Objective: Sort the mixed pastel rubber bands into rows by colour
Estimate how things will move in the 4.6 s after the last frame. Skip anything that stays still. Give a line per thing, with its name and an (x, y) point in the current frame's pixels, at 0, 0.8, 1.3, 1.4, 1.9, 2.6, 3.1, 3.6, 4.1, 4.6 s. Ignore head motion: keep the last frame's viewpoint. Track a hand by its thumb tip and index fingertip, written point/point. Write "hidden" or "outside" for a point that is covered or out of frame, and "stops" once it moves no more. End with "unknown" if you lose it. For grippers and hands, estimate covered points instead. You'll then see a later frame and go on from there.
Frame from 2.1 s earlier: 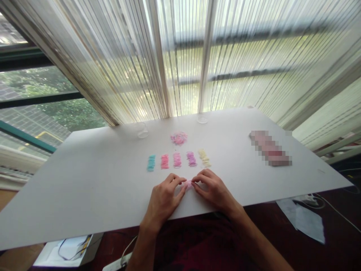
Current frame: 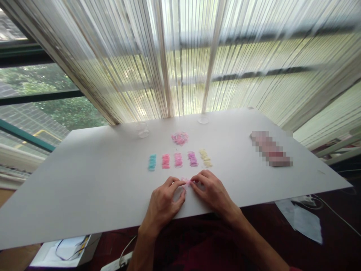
light pink rubber band: hidden hidden hidden (186, 180) (187, 179) (177, 167) (178, 167) (178, 167) hidden hidden
purple rubber band: hidden hidden hidden hidden hidden hidden hidden hidden (180, 168) (194, 167)
left hand: (182, 190)/(187, 183) (183, 182)/(186, 180) (184, 181)/(186, 179) (183, 180)/(185, 179) (184, 181)/(185, 179) (172, 170)/(173, 168) (173, 168)/(174, 166) (173, 169)/(174, 166) (177, 168)/(177, 167) (189, 168)/(189, 167)
right hand: (192, 182)/(191, 183) (194, 181)/(191, 183) (194, 181)/(192, 182) (194, 181)/(192, 182) (195, 179)/(193, 182) (195, 179)/(192, 181) (195, 180)/(192, 182) (195, 179)/(192, 181) (196, 177)/(195, 180) (203, 174)/(197, 172)

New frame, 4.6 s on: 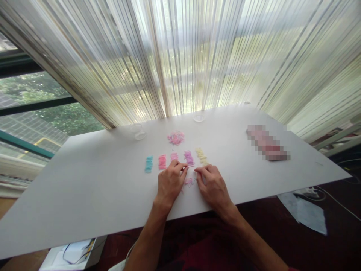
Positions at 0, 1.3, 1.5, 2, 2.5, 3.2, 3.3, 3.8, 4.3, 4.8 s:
purple rubber band: (190, 167) (191, 168) (186, 173) (188, 174) (189, 167) stops
left hand: (185, 168)/(186, 166) (172, 170)/(173, 171) (182, 175)/(182, 179) (184, 178)/(185, 175) (183, 167)/(184, 167) (176, 171)/(177, 169) (173, 176)/(175, 175) (173, 183)/(176, 179) (181, 191)/(180, 188) (181, 187)/(182, 188)
right hand: (199, 173)/(193, 171) (197, 172)/(191, 169) (193, 176)/(189, 171) (194, 175)/(191, 173) (203, 168)/(199, 164) (198, 175)/(191, 171) (198, 174)/(190, 170) (198, 173)/(191, 171) (195, 180)/(189, 178) (190, 181)/(186, 179)

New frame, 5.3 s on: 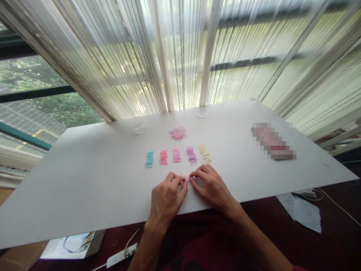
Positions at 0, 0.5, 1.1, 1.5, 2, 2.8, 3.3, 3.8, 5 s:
light pink rubber band: hidden hidden (187, 177) (183, 175) (176, 164) (178, 163) (177, 162) (177, 162) hidden
purple rubber band: hidden hidden hidden hidden hidden hidden hidden (182, 175) (195, 165)
left hand: (184, 182)/(184, 181) (183, 178)/(183, 179) (183, 180)/(185, 175) (180, 175)/(181, 173) (173, 164)/(173, 164) (176, 166)/(177, 164) (177, 174)/(180, 171) (177, 175)/(180, 174) (193, 167)/(194, 167)
right hand: (192, 178)/(189, 178) (193, 178)/(190, 177) (193, 177)/(190, 178) (193, 176)/(189, 173) (194, 175)/(190, 174) (194, 175)/(190, 176) (195, 176)/(190, 175) (194, 176)/(190, 175) (198, 170)/(196, 166)

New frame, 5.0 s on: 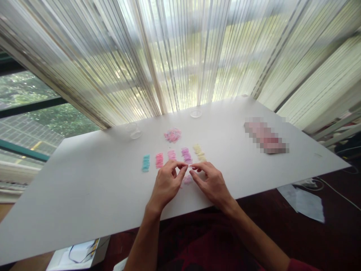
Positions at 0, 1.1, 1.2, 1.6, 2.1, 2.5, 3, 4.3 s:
yellow rubber band: hidden hidden hidden (187, 174) (183, 175) (183, 176) (184, 175) (203, 159)
left hand: (187, 168)/(188, 168) (182, 165)/(184, 163) (180, 168)/(181, 164) (185, 179)/(187, 174) (180, 181)/(184, 179) (178, 180)/(182, 177) (178, 179)/(181, 177) (178, 179)/(178, 171)
right hand: (192, 170)/(190, 167) (198, 166)/(196, 166) (197, 167)/(195, 167) (188, 175)/(186, 175) (187, 178)/(183, 176) (187, 176)/(186, 176) (187, 176)/(187, 177) (206, 158)/(205, 159)

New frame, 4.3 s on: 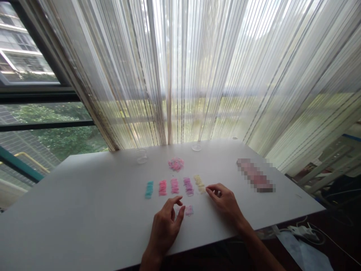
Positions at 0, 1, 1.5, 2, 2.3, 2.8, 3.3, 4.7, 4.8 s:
teal rubber band: hidden hidden hidden hidden (182, 211) (184, 212) (184, 212) (150, 198) (150, 198)
left hand: (182, 208)/(182, 199) (171, 211)/(176, 206) (171, 211)/(174, 214) (178, 210)/(179, 210) (181, 214)/(181, 212) (180, 215)/(182, 214) (179, 215)/(181, 215) (147, 203)/(150, 199) (148, 203)/(150, 202)
right hand: (207, 189)/(205, 190) (193, 207)/(190, 209) (195, 204)/(192, 206) (186, 215)/(184, 210) (187, 211)/(184, 212) (187, 212)/(184, 214) (187, 212)/(185, 215) (189, 210)/(186, 213) (189, 210)/(187, 213)

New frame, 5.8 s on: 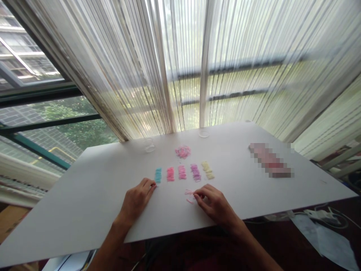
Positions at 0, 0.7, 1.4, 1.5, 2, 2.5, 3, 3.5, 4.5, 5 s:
left hand: (153, 186)/(154, 186) (152, 182)/(153, 182) (192, 199)/(192, 190) (191, 198)/(193, 190) (184, 195)/(190, 191) (189, 199)/(190, 199) (191, 201)/(192, 196) (189, 199)/(191, 198) (184, 197)/(186, 197) (187, 201)/(189, 199)
right hand: (196, 195)/(194, 199) (196, 195)/(194, 198) (204, 197)/(198, 190) (201, 197)/(196, 191) (196, 198)/(193, 196) (198, 199)/(195, 198) (199, 197)/(196, 199) (199, 198)/(197, 200) (199, 198)/(197, 197) (198, 198)/(196, 196)

